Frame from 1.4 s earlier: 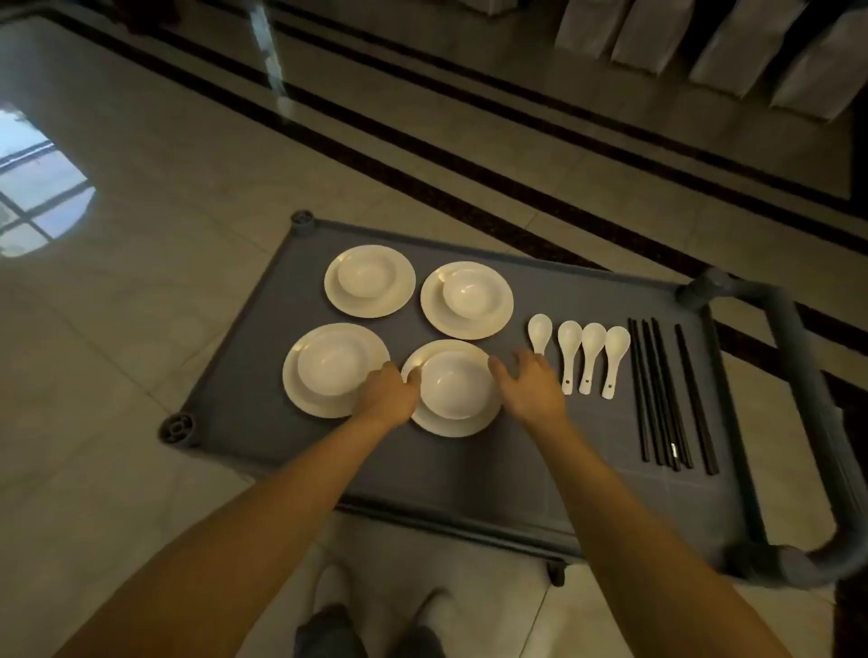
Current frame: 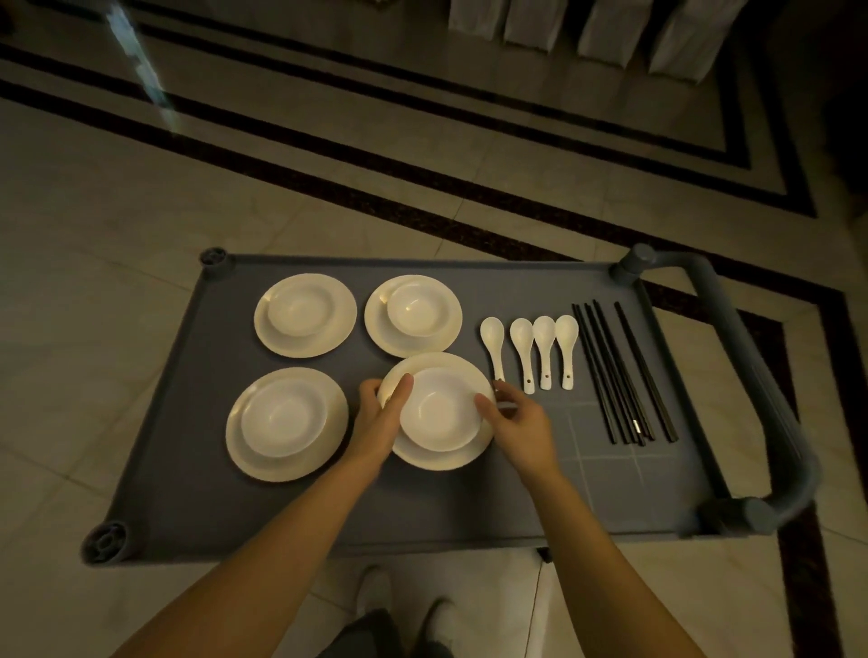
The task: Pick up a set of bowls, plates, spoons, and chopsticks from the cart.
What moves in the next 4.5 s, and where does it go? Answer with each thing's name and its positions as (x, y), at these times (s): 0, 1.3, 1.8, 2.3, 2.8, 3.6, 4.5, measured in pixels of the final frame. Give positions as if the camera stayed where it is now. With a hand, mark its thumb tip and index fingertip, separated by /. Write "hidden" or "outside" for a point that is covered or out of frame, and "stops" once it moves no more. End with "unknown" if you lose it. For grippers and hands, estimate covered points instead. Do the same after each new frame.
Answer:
white plate with bowl: (438, 411) (538, 366) (537, 364) (534, 366) (511, 368) (464, 366) (281, 267)
pair of black chopsticks: (594, 374) (594, 374) (599, 361) (604, 368) (609, 363) (578, 327) (391, 181)
white ceramic spoon: (567, 347) (567, 347) (567, 347) (567, 347) (567, 347) (567, 347) (370, 216)
left hand: (408, 379)/(391, 385) (509, 327)/(494, 328) (504, 327)/(492, 328) (499, 329)/(489, 332) (476, 331)/(462, 332) (426, 333)/(413, 339) (190, 237)/(203, 248)
right hand: (477, 396)/(491, 385) (604, 405)/(621, 396) (607, 398)/(619, 399) (606, 395)/(616, 406) (607, 386)/(605, 389) (559, 367)/(570, 372) (357, 237)/(369, 261)

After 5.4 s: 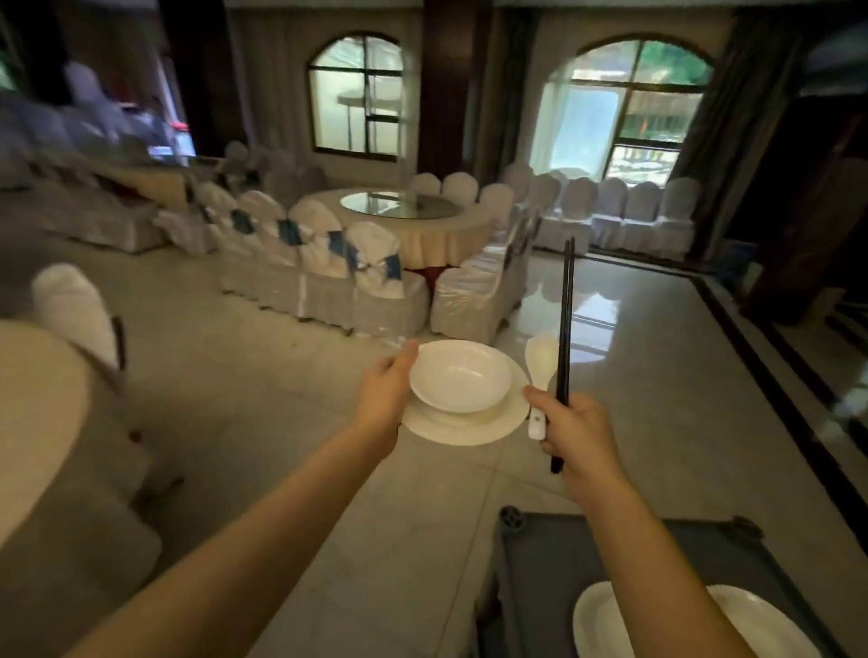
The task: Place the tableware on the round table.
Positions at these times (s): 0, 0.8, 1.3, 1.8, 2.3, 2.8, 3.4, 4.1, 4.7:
white plate with bowl: (462, 389) outside outside outside outside outside outside stops
pair of black chopsticks: (563, 357) outside outside outside outside outside outside outside outside
white ceramic spoon: (540, 380) outside outside outside outside outside outside outside outside
left hand: (415, 342)/(422, 357) outside unknown
right hand: (525, 392)/(535, 410) outside outside outside outside outside outside outside outside

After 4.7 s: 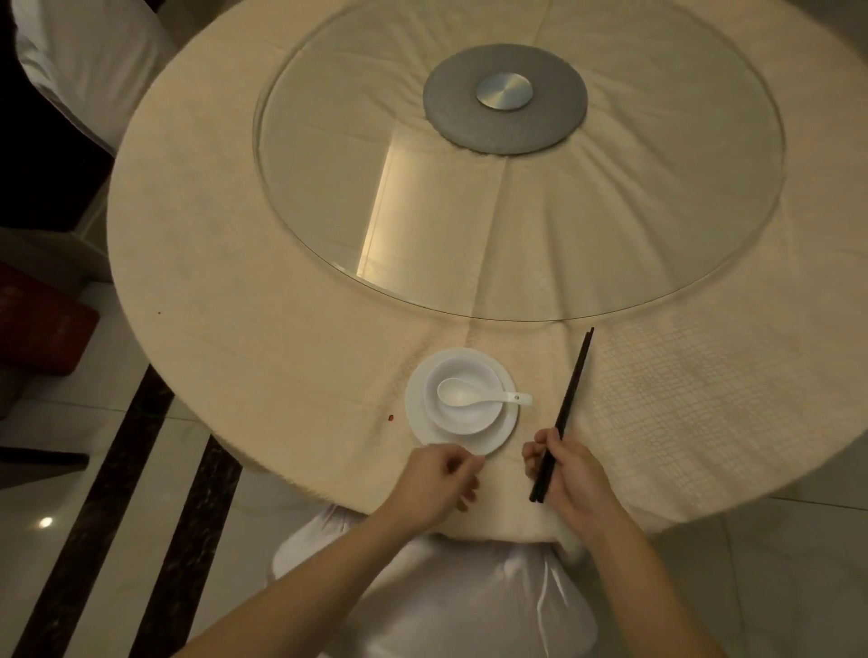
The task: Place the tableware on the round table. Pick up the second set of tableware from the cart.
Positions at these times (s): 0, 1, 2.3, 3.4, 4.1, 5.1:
pair of black chopsticks: (564, 414) (507, 425) (500, 432) hidden hidden hidden
left hand: (481, 457)/(479, 478) (495, 507)/(501, 508) (447, 425)/(433, 430) unknown
right hand: (548, 432)/(534, 440) (498, 465)/(500, 464) (531, 428)/(540, 422) unknown

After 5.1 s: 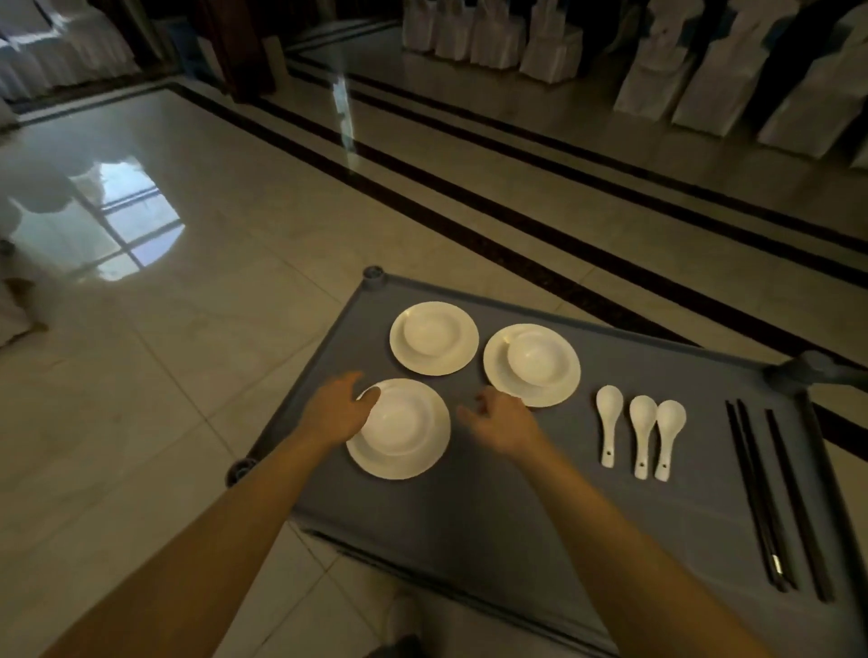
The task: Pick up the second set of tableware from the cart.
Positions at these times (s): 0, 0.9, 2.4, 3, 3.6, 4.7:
white plate with bowl: (397, 427) (460, 411) (664, 447) (639, 417) (562, 395) (541, 381)
pair of black chopsticks: (761, 494) (761, 494) (746, 470) (736, 475) (687, 412) (654, 355)
white ceramic spoon: (669, 436) (669, 436) (669, 436) (669, 436) (669, 436) (635, 364)
left hand: (378, 388)/(358, 372) (440, 374)/(430, 368) (647, 395)/(628, 400) (616, 368)/(607, 377) (537, 357)/(524, 364) (503, 343)/(492, 344)
right hand: (456, 408)/(475, 401) (508, 414)/(506, 409) (751, 510)/(764, 517) (728, 490)/(720, 499) (684, 440)/(677, 452) (631, 374)/(615, 389)

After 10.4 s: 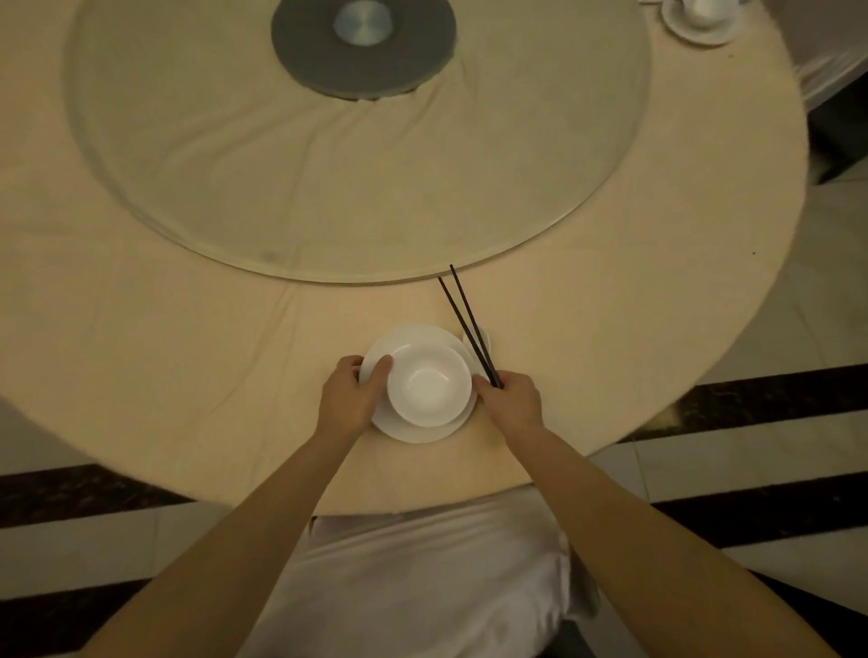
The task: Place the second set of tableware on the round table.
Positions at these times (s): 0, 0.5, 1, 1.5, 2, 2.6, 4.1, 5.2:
pair of black chopsticks: (479, 342) (534, 328) (502, 337) (482, 340) (527, 344) (519, 361) (463, 383) (461, 383)
white ceramic spoon: (477, 357) (521, 329) (457, 378) (439, 379) stops
left hand: (385, 357)/(370, 360) (370, 366)/(366, 365) (384, 377)/(392, 388) (373, 372)/(383, 385) (346, 368)/(354, 391) (515, 437)/(521, 442) (473, 451)/(478, 454) (482, 443)/(483, 455)
right hand: (475, 377)/(476, 396) (523, 361)/(514, 360) (483, 373)/(494, 386) (462, 373)/(468, 384) (521, 360)/(506, 377) (507, 381)/(490, 404) (459, 420)/(471, 419) (458, 418)/(470, 419)

